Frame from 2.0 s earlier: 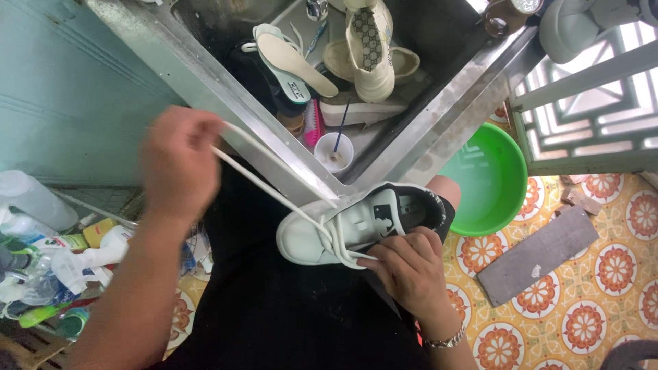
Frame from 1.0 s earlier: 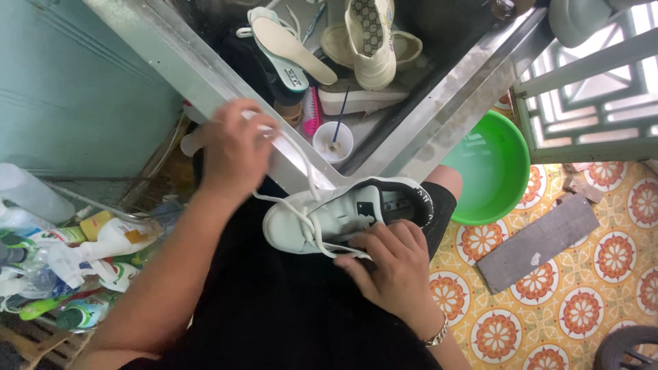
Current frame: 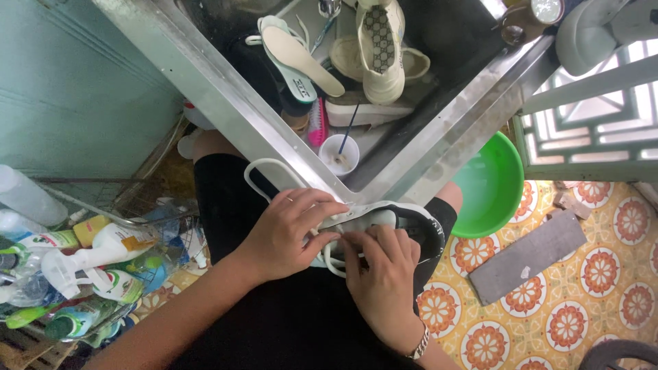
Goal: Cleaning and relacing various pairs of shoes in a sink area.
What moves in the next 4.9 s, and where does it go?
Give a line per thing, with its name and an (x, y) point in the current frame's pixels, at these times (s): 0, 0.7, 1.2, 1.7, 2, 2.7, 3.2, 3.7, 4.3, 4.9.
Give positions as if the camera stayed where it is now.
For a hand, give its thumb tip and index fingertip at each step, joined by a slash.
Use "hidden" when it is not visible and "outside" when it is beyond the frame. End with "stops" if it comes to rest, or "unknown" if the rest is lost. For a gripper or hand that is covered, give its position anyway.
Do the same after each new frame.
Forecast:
white shoelace: (288, 190) (297, 191) (298, 193) (314, 221) (312, 218) (317, 218) (316, 224) (325, 245) (322, 252) (316, 231)
left hand: (336, 233)/(345, 209) (330, 233)/(351, 224) (334, 234)/(344, 225) (334, 228)/(311, 226) (333, 233)/(308, 232) (333, 233)/(307, 229) (333, 238)/(314, 230) (335, 245)/(343, 221) (326, 242)/(336, 240) (324, 232)/(311, 224)

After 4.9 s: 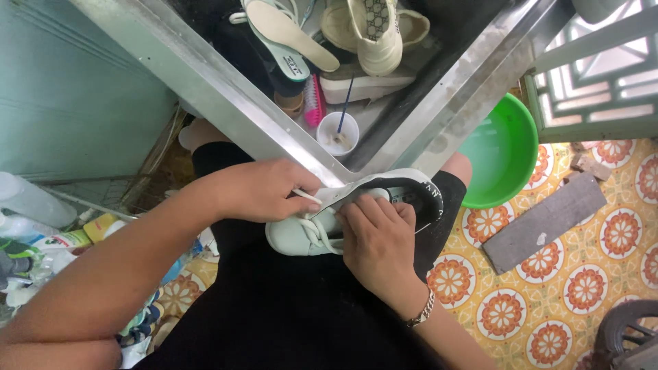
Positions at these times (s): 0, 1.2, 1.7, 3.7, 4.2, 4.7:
white sneaker with black lining: (355, 208) (349, 208) (350, 225) (365, 171) (379, 177) (403, 205)
white shoelace: (311, 211) (298, 214) (324, 218) hidden (400, 129) (402, 167)
left hand: (319, 211)/(306, 203) (311, 247)/(299, 226) (325, 228)/(310, 219) unknown
right hand: (341, 218)/(343, 215) (313, 246)/(326, 221) (383, 211)/(398, 176) (354, 202)/(396, 156) (381, 216)/(403, 169) (466, 176)/(447, 167)

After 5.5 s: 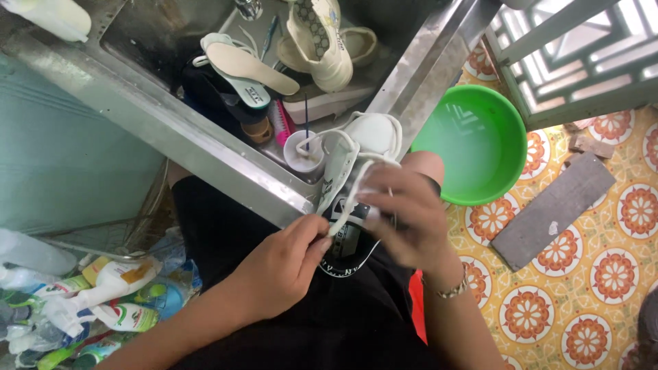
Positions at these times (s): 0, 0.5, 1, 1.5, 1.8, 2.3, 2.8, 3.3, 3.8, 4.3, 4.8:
white sneaker with black lining: (352, 190) (352, 190) (353, 191) (362, 200) (366, 199) (362, 200) (338, 215) stops
white shoelace: (352, 190) (369, 162) (377, 154) (432, 160) (458, 167) (391, 167) (353, 166) (360, 187) (374, 195) (368, 182) (376, 197)
left hand: (329, 243)/(323, 241) (331, 235)/(324, 239) (378, 192)/(374, 205) (370, 196)/(369, 193) (379, 205)/(374, 200) (377, 210)/(379, 186) (358, 220)/(368, 202) (359, 219)/(363, 215) (360, 218)/(356, 219) (359, 208)/(358, 209) (360, 207)/(357, 208)
right hand: (370, 201)/(381, 180) (340, 236)/(348, 223) (389, 132)/(389, 142) (510, 129)/(494, 134) (560, 129)/(542, 134) (429, 152)/(458, 128) (355, 230)/(394, 173) (366, 230)/(397, 175) (396, 195)/(389, 209) (367, 215)/(366, 198) (390, 191)/(380, 206)

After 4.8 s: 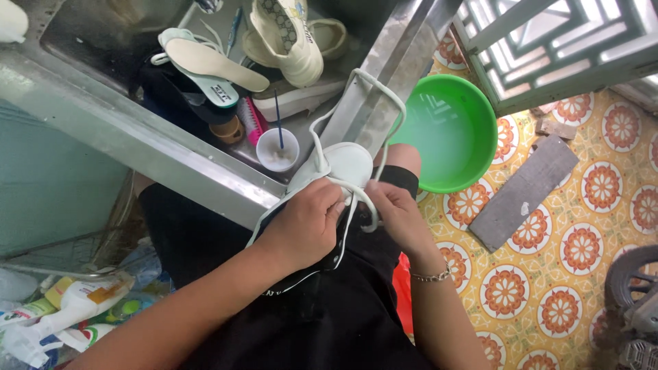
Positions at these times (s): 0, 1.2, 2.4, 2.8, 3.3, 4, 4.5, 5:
white sneaker with black lining: (319, 213) (320, 209) (318, 211) (319, 212) (321, 209) (317, 210) (307, 212) (295, 209)
white shoelace: (358, 192) (360, 197) (355, 189) (357, 190) (359, 186) (351, 185) (338, 165) (208, 144)
left hand: (341, 204)/(339, 205) (349, 197)/(352, 187) (349, 197)/(349, 194) (356, 200)/(352, 197) (359, 198)/(355, 193) (349, 217)/(348, 208) (307, 156)/(299, 159) (132, 108)/(116, 141)
right hand: (372, 185)/(363, 202) (387, 199)/(388, 213) (371, 193)/(365, 199) (369, 193)/(360, 192) (373, 191)/(362, 190) (367, 194)/(369, 183) (348, 187)/(364, 147) (336, 183)/(327, 147)

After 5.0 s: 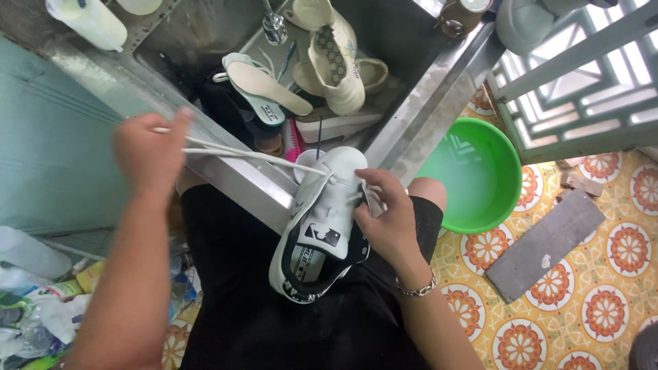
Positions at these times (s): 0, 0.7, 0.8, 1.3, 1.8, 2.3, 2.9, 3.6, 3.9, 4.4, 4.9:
white sneaker with black lining: (322, 226) (303, 229) (294, 229) (270, 229) (277, 228) (280, 225) (274, 224) (267, 219) stops
white shoelace: (252, 156) (306, 178) (366, 182) (342, 183) (350, 186) (353, 183) (351, 183) (343, 175) stops
left hand: (195, 117)/(176, 143) (291, 212)/(301, 176) (275, 215)/(282, 176) (255, 218)/(257, 179) (252, 216)/(261, 178) (251, 214)/(260, 175) (252, 209)/(250, 166) (254, 174)/(246, 170) (253, 173)/(245, 170) (245, 175)/(238, 170) (250, 177)/(241, 170)
right hand: (362, 207)/(359, 174) (316, 190)/(318, 178) (298, 187)/(299, 177) (269, 184)/(270, 178) (281, 189)/(286, 167) (266, 189)/(264, 171) (278, 179)/(279, 173) (263, 181)/(264, 171) (262, 181)/(262, 170) (256, 183)/(257, 173) (256, 182)/(260, 174)

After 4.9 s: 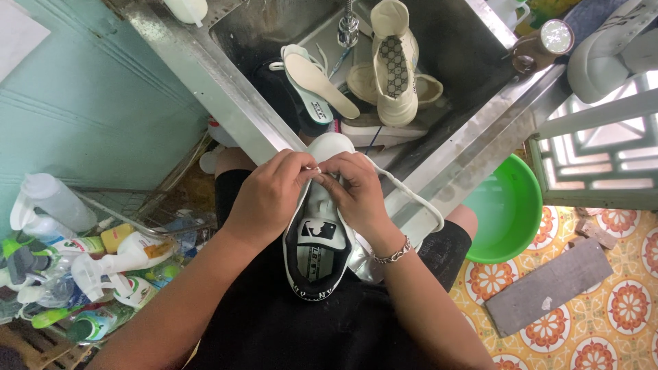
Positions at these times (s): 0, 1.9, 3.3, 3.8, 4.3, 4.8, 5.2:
white sneaker with black lining: (321, 218) (441, 262) (319, 234) (316, 234) (316, 234) (316, 234) (308, 233)
white shoelace: (406, 190) (337, 211) (303, 143) (294, 170) (296, 145) (298, 172) (305, 147)
left hand: (315, 174)/(308, 165) (396, 318)/(402, 295) (320, 175)/(309, 178) (307, 173)/(294, 178) (315, 180)/(302, 181) (310, 184)/(305, 188) (309, 175)/(305, 172)

